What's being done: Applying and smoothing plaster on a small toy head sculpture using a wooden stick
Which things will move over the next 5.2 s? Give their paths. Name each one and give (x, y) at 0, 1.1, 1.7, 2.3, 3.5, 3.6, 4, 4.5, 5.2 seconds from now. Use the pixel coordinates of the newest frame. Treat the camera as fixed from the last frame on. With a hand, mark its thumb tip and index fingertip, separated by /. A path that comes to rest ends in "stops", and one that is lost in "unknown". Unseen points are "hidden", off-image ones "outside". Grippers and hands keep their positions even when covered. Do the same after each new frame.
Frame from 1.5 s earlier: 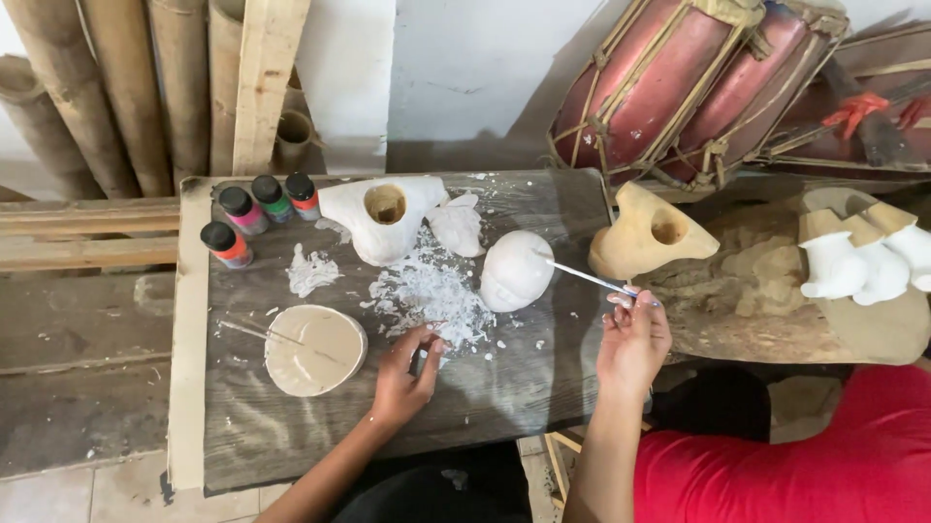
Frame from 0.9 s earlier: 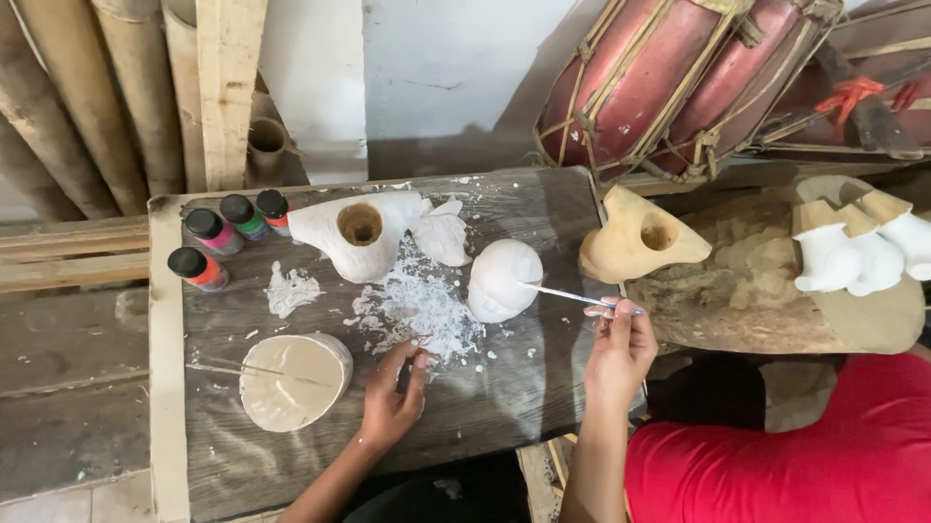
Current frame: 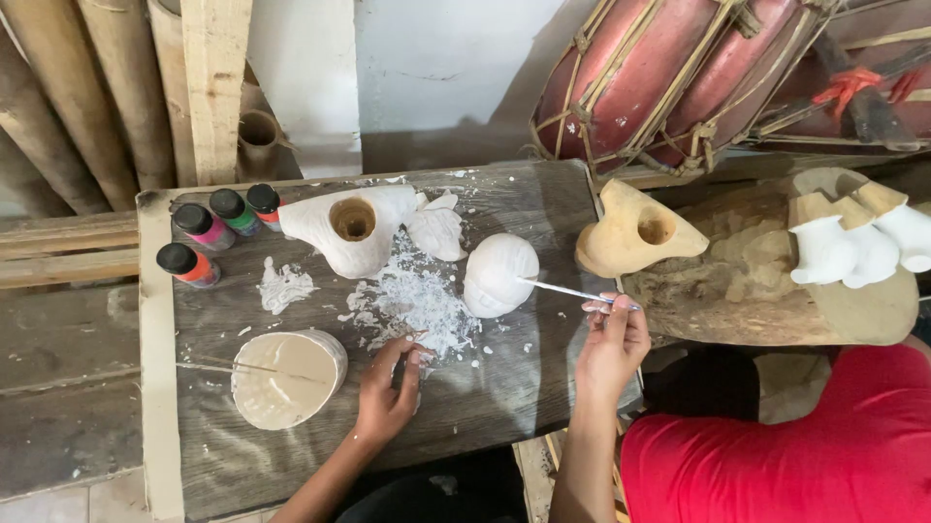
thin white brush stick: (576, 293) (578, 296) (588, 275) (584, 270) (575, 307) (570, 314) (590, 272) (585, 263) hidden
left hand: (413, 356)/(421, 349) (415, 357)/(420, 348) (414, 356)/(423, 347) (413, 358)/(420, 345) (414, 356)/(425, 351) (414, 357)/(424, 351) (416, 357)/(427, 353) (415, 357)/(422, 347) (329, 394)/(327, 359)
right hand: (624, 299)/(609, 302) (624, 307)/(608, 310) (633, 290)/(616, 290) (630, 283)/(609, 284) (619, 321)/(603, 322) (614, 324)/(598, 323) (636, 287)/(615, 288) (631, 275)/(613, 273) (350, 394)/(344, 370)

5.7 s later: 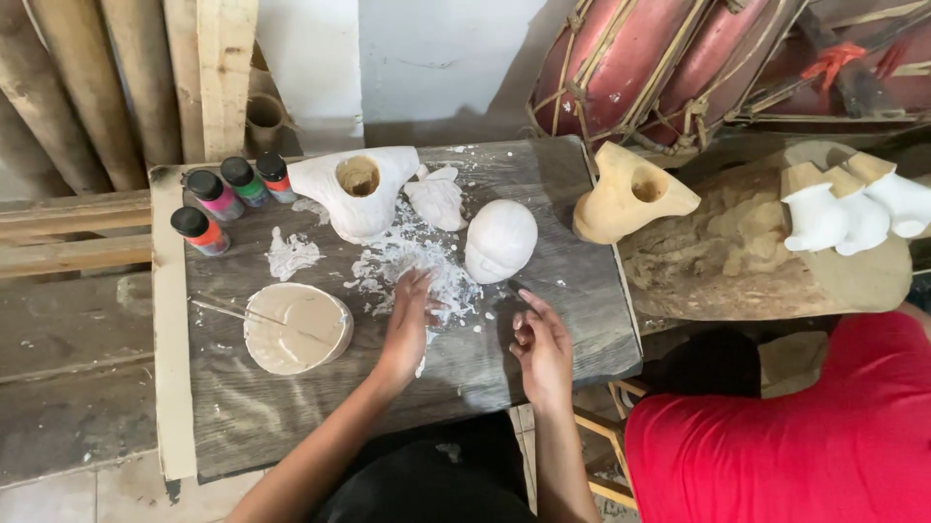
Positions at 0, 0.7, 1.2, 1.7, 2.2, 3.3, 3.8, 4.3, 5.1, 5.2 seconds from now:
thin white brush stick: hidden hidden hidden hidden hidden hidden hidden (337, 327) (400, 306) (453, 292)
white plastered toy head: (500, 241) (503, 238) (513, 230) (520, 209) (523, 203) (514, 215) stops
left hand: (419, 280)/(418, 270) (423, 260)/(435, 250) (436, 257)/(441, 249) (452, 252)/(437, 239) (457, 243)/(436, 227) (459, 303)/(419, 271) (439, 315)/(427, 280) (437, 318)/(427, 298) (436, 317)/(429, 299) (431, 316)/(423, 308)
right hand: (528, 316)/(520, 294) (514, 299)/(520, 265) (522, 291)/(531, 258) (533, 271)/(539, 238) (536, 271)/(538, 234) (498, 306)/(496, 276) (352, 344)/(342, 312) (349, 328)/(336, 317) (472, 290)/(473, 282) (522, 292)/(523, 285)

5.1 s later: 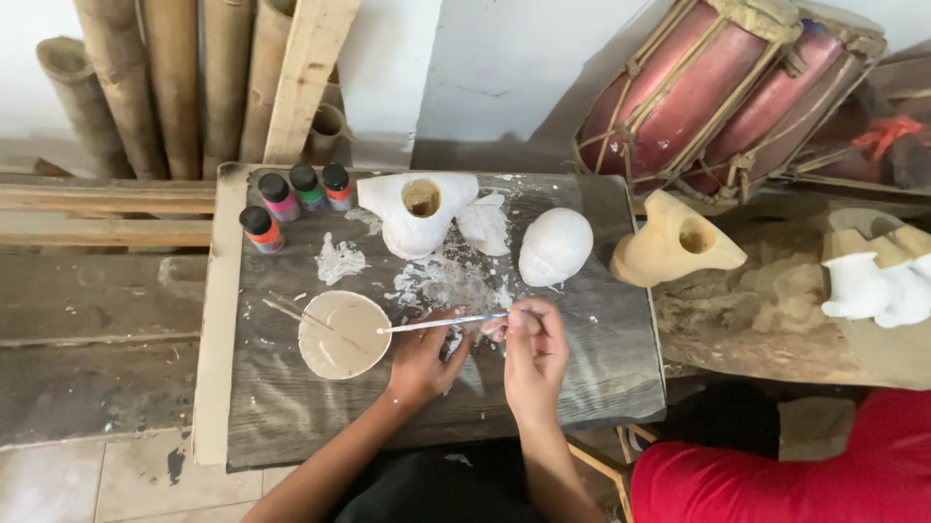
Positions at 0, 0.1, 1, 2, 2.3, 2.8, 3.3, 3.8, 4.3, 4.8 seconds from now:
thin white brush stick: (444, 323) (493, 315) (579, 295) (575, 282) (566, 280) (568, 271) (576, 288) (602, 300) (595, 301) (592, 298)
right hand: (515, 316)/(516, 309) (562, 323)/(564, 317) (603, 314)/(604, 315) (596, 293)/(593, 297) (586, 286)/(584, 289) (593, 285)/(591, 288) (607, 304)/(605, 308) (636, 318)/(631, 322) (628, 317)/(624, 323) (622, 310)/(619, 315)

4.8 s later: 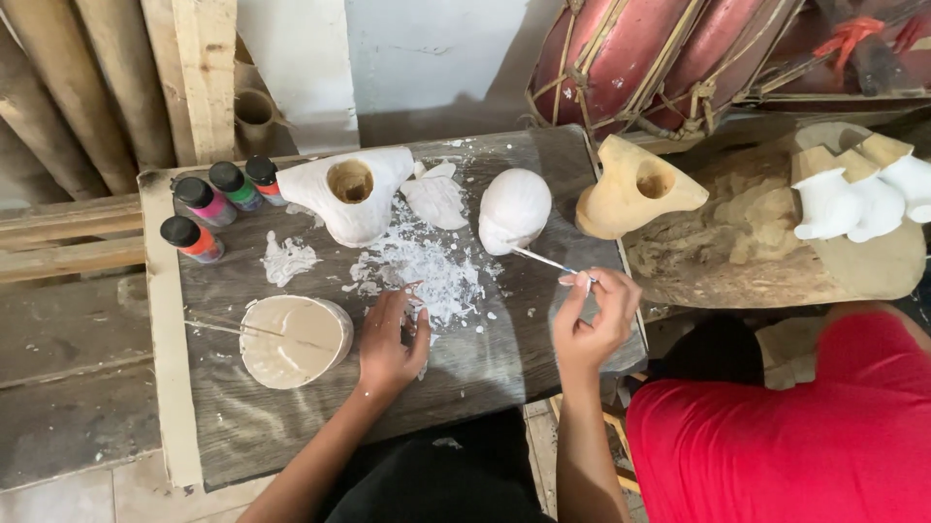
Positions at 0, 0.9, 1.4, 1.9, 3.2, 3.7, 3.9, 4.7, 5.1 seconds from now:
thin white brush stick: (551, 263) (527, 258) (329, 330) hidden hidden hidden hidden hidden hidden
small flat plastered ornament piece: (435, 198) (435, 198) (435, 198) (435, 198) (435, 198) (430, 201) (432, 199) (426, 220) (423, 234)
left hand: (421, 312)/(416, 296) (418, 309)/(410, 297) (399, 310)/(393, 298) (355, 300)/(342, 284) (451, 267)/(462, 257) (442, 264)/(454, 254) (438, 262)/(450, 253) (425, 269)/(444, 258) (416, 287)/(437, 279)
right hand: (583, 271)/(581, 276) (578, 273)/(574, 272) (344, 332)/(337, 326) (368, 317)/(356, 287) (456, 149)/(417, 157) (442, 153)/(415, 156) (444, 154)/(417, 157) (427, 177)/(403, 181) (413, 181)/(412, 188)

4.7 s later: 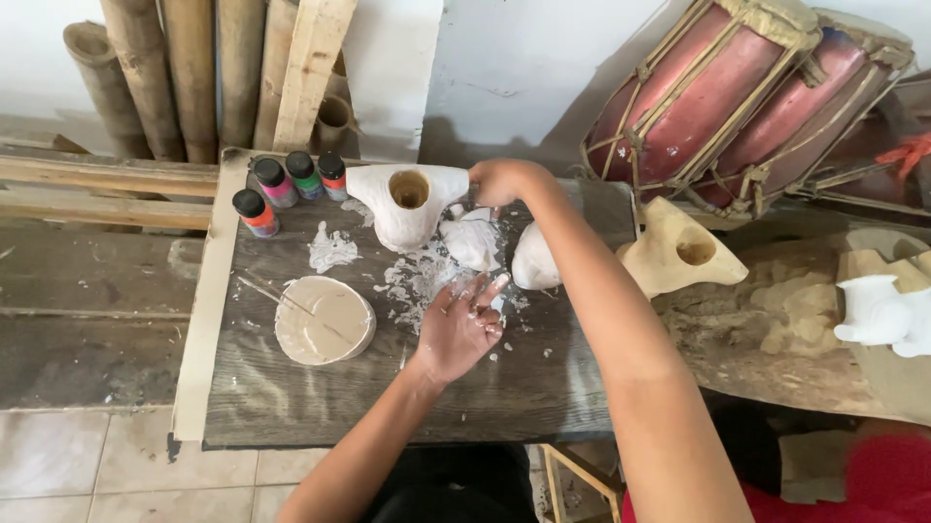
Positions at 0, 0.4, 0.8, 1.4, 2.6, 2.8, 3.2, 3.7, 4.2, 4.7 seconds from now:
small flat plastered ornament piece: (470, 240) (465, 252) (458, 287) (460, 297) (468, 293) stops
left hand: (459, 284)/(480, 277) (447, 299)/(470, 295) (429, 334)/(455, 329) (433, 358)/(456, 338) (477, 288)/(465, 298) (472, 280)/(472, 287) (479, 281)/(474, 282) (461, 269)/(466, 277) (473, 277)/(462, 285) (474, 301)/(466, 298)
right hand: (479, 201)/(456, 200) (466, 201)/(463, 208) (475, 228)/(459, 233) (479, 244)/(464, 255) (513, 289)/(531, 281) (520, 284)/(531, 271) (529, 288)/(543, 278) (530, 286)/(528, 252) (528, 287)/(530, 262) (430, 325)/(418, 293)

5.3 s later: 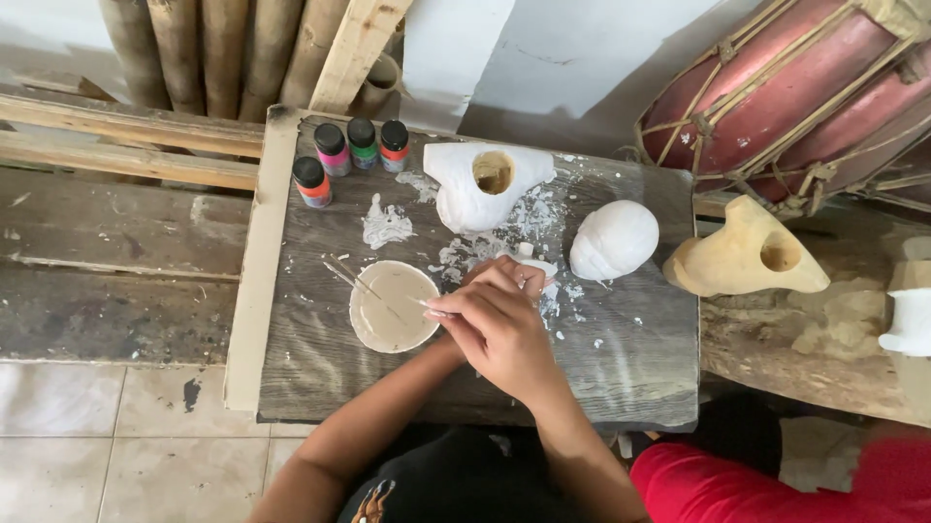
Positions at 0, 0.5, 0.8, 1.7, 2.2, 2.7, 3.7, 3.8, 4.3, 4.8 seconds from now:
thin white brush stick: (425, 304) (464, 303) (493, 302) (593, 302) (602, 304) (588, 321) (584, 310) (584, 304) (584, 304) (602, 302)
left hand: (487, 273)/(482, 273) (489, 260)/(487, 262) (510, 259)/(509, 262) (496, 249)/(492, 254) (497, 247)/(493, 252) (498, 249)/(494, 252) (509, 256)/(508, 263) (511, 256)/(509, 262) (515, 262)/(503, 263) (525, 271)/(499, 284)
right hand: (432, 312)/(424, 304) (421, 313)/(422, 309) (561, 291)/(546, 291) (645, 312)/(626, 312) (652, 314)/(633, 314) (645, 329)/(625, 329) (617, 309)/(605, 314) (616, 302)/(605, 307) (609, 305)/(598, 302) (628, 302)/(614, 300)

